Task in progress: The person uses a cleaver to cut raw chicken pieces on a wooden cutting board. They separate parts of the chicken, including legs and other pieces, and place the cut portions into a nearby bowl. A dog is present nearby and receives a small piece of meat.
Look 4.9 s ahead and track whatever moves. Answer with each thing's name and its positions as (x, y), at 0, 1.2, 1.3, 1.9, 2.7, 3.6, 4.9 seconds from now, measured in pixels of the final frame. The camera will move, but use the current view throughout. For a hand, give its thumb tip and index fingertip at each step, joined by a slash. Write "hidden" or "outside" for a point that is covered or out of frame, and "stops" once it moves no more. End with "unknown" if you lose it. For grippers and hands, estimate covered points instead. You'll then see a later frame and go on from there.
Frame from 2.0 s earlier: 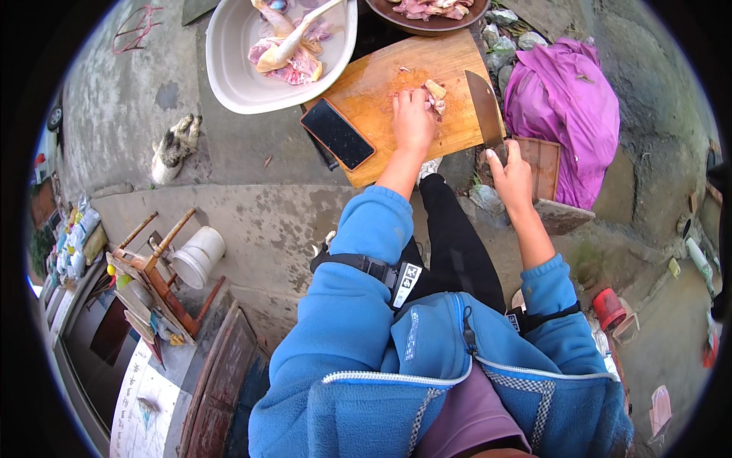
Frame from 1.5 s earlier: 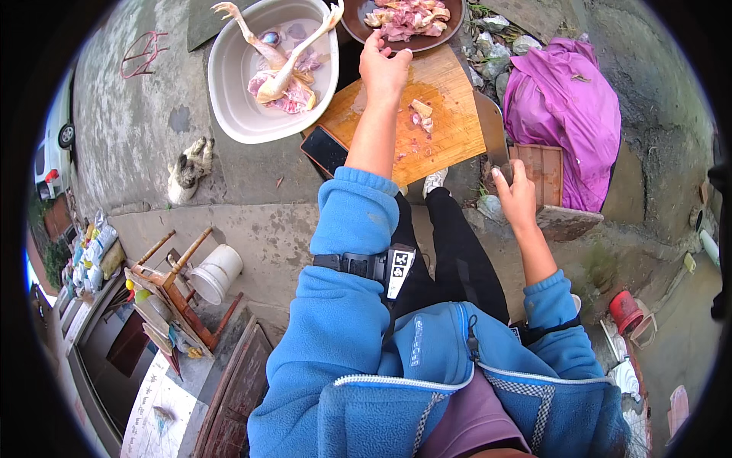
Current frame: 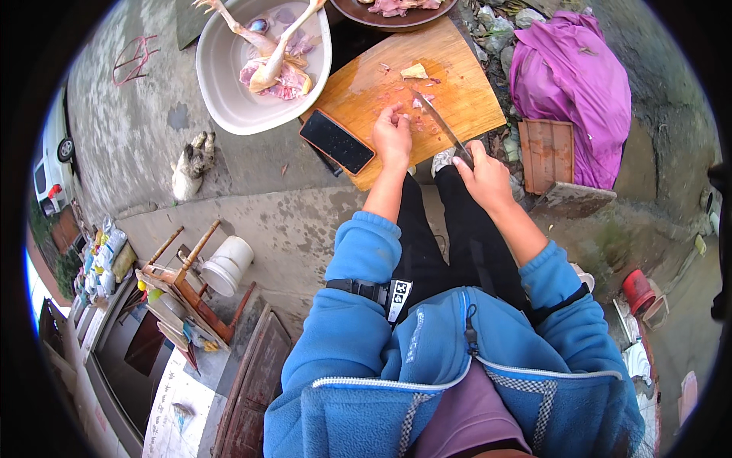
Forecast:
steel cleaver with dark handle: (441, 125) (447, 130) (450, 131) (454, 124) (447, 118) (479, 115) (505, 123)
yellow-skinned chicken chunk: (414, 71) (414, 71) (414, 71) (414, 71) (414, 71) (418, 72) outside
small chicken scrap: (401, 117) (407, 123) (407, 122) (411, 110) (277, 204) hidden hidden
left hand: (407, 115)/(405, 110) (411, 126)/(406, 122) (410, 123)/(406, 120) (408, 107)/(405, 107) (285, 209)/(288, 203) (418, 76)/(414, 62) (393, 10)/(380, 2)
right hand: (458, 159)/(471, 148) (461, 165)/(475, 156) (463, 165)/(477, 156) (469, 164)/(482, 154) (464, 157)/(477, 144) (489, 157)/(502, 148) (511, 163)/(522, 155)

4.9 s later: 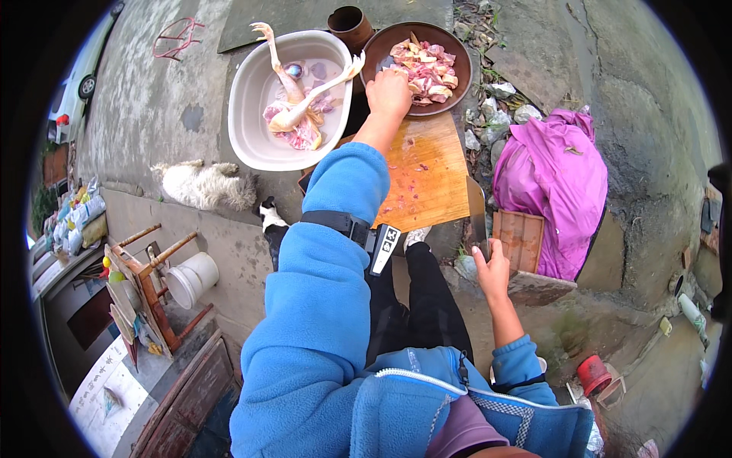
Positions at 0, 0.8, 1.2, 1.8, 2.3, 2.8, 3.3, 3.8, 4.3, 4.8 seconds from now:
steel cleaver with dark handle: (477, 213) (475, 200) (456, 202) (415, 215) (409, 212) (427, 226) (456, 170) (441, 162) (425, 197) (425, 212)
long pale chicken leg with foot: (311, 96) (311, 96) (318, 103) (347, 100) (351, 88) (271, 83) (307, 98) stops
left hand: (408, 92)/(400, 82) (427, 107)/(420, 90) (278, 117)/(277, 106) (296, 94)/(297, 89) (334, 108)/(331, 93) (282, 93)/(284, 89) (296, 102)/(291, 89) (334, 191)/(331, 174) (399, 246)/(400, 235) (423, 267)/(423, 258)
right hand: (475, 249)/(486, 243) (473, 239)/(483, 234) (450, 242)/(461, 240) (409, 257)/(425, 251) (402, 254)/(420, 248) (415, 265)/(433, 262) (464, 204)/(476, 197) (459, 190)/(468, 181) (460, 209)/(461, 196) (461, 223)/(459, 210)

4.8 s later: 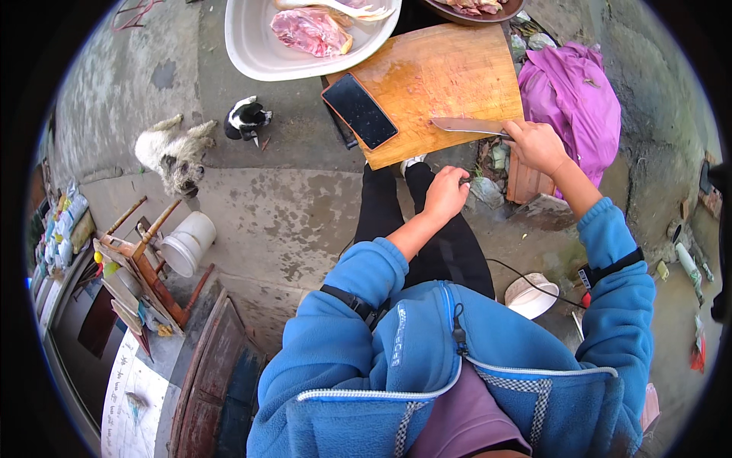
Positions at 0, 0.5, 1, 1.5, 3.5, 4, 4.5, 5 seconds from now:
steel cleaver with dark handle: (470, 125) (463, 128) (473, 132) (489, 136) (203, 131) (351, 178) (505, 217) (521, 191)
long pale chicken leg with foot: (339, 6) (339, 6) (339, 6) (339, 6) (339, 6) (339, 6) (328, 9) (293, 32)
clump of minced meat scraps: hidden hidden (439, 129) (445, 126) (173, 134) hidden hidden hidden
left hand: (466, 185)/(465, 176) (458, 181)/(457, 171) (436, 150)/(421, 128) (439, 144)/(425, 122) (252, 229)/(248, 219) (236, 182)/(223, 169) outside/(261, 2) (283, 1)/(271, 6)
right hand: (511, 139)/(509, 124) (508, 133)/(501, 123) (509, 147)/(512, 134) (501, 164)/(500, 170) (219, 138)/(227, 143) (369, 207)/(380, 194) (504, 246)/(508, 246) (524, 219)/(527, 218)

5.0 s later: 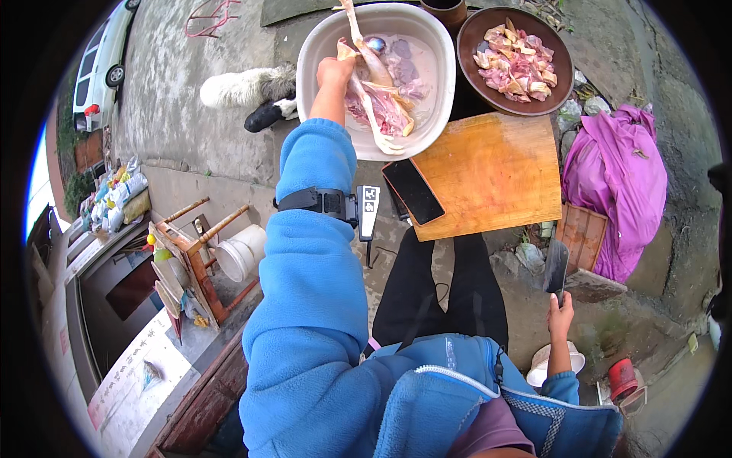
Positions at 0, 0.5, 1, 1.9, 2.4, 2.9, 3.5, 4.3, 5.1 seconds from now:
steel cleaver with dark handle: (556, 268) (551, 267) (537, 283) (547, 263) (532, 174) (524, 145) (508, 159) (508, 163) (530, 144)
long pale chicken leg with foot: (361, 96) (328, 93) (315, 94) (423, 158) (491, 198) (495, 190) (494, 190) (500, 199) (500, 203)
left hand: (352, 61)/(342, 63) (315, 46)/(342, 46) (315, 38)/(331, 41) (445, 139)/(449, 98) (495, 195)/(487, 187) (497, 197)/(486, 190) (498, 197)/(487, 191) (500, 198)/(496, 193) (503, 201)/(499, 202)
right hand: (553, 296)/(556, 295) (547, 295)/(553, 294) (532, 308)/(540, 306) (527, 296)/(538, 290) (540, 224)/(553, 208) (533, 203)/(546, 187) (521, 195)/(534, 188) (521, 208)/(533, 198) (524, 203)/(540, 192)

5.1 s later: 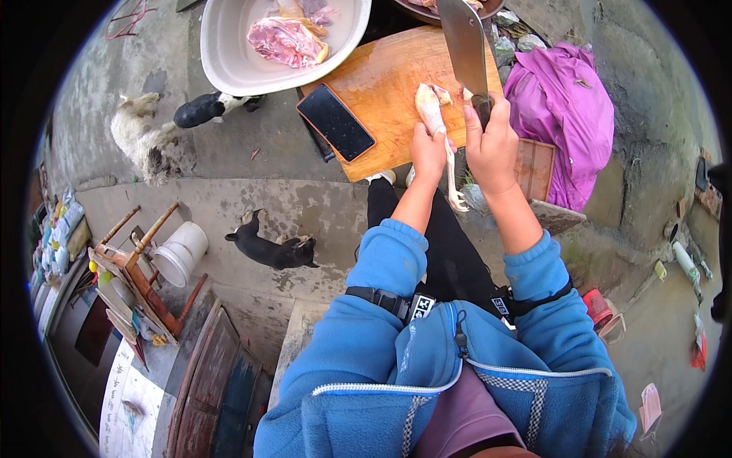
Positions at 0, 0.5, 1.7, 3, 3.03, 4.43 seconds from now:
steel cleaver with dark handle: (465, 48) (438, 91) (441, 109) (434, 81) (434, 89) (436, 89)
long pale chicken leg with foot: (438, 131) (439, 130) (421, 136) (411, 123) (412, 122) (408, 147)
left hand: (441, 128)/(436, 130) (442, 130)/(436, 132) (418, 124)/(418, 120) (411, 129)/(409, 136) (411, 129)/(410, 136) (410, 152)/(416, 162)
right hand: (468, 112)/(484, 99) (447, 128)/(466, 125) (451, 148)/(467, 145) (454, 134)/(467, 123) (454, 132)/(467, 121) (448, 129)/(462, 120)

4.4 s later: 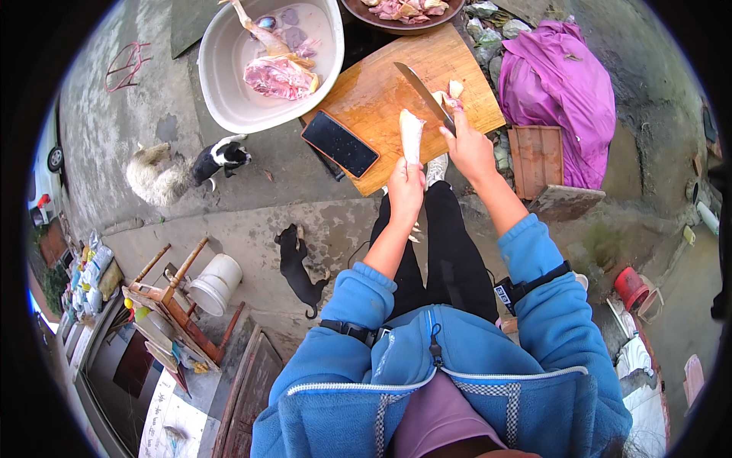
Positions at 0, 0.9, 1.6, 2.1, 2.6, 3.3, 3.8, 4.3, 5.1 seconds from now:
steel cleaver with dark handle: (426, 95) (505, 105) (500, 101) (520, 80) (460, 64) (440, 71) (448, 68) (440, 83) (458, 79)
long pale chicken leg with foot: (411, 155) (400, 105) (413, 119) (443, 103) (446, 145) (446, 153) (449, 155) stops
left hand: (414, 160)/(421, 167) (441, 88)/(439, 79) (403, 106)/(412, 98) (425, 115)/(427, 109) (449, 160)/(455, 163) (449, 166)/(454, 169) (455, 172)/(458, 173) (460, 170)/(464, 171) (460, 168)/(464, 167)
right hand: (444, 131)/(457, 120) (514, 147)/(521, 139) (512, 141)/(519, 132) (527, 126)/(535, 118) (484, 111)/(495, 100) (461, 101)/(475, 97) (467, 113)/(480, 103) (454, 123)/(470, 117) (470, 122)/(485, 114)

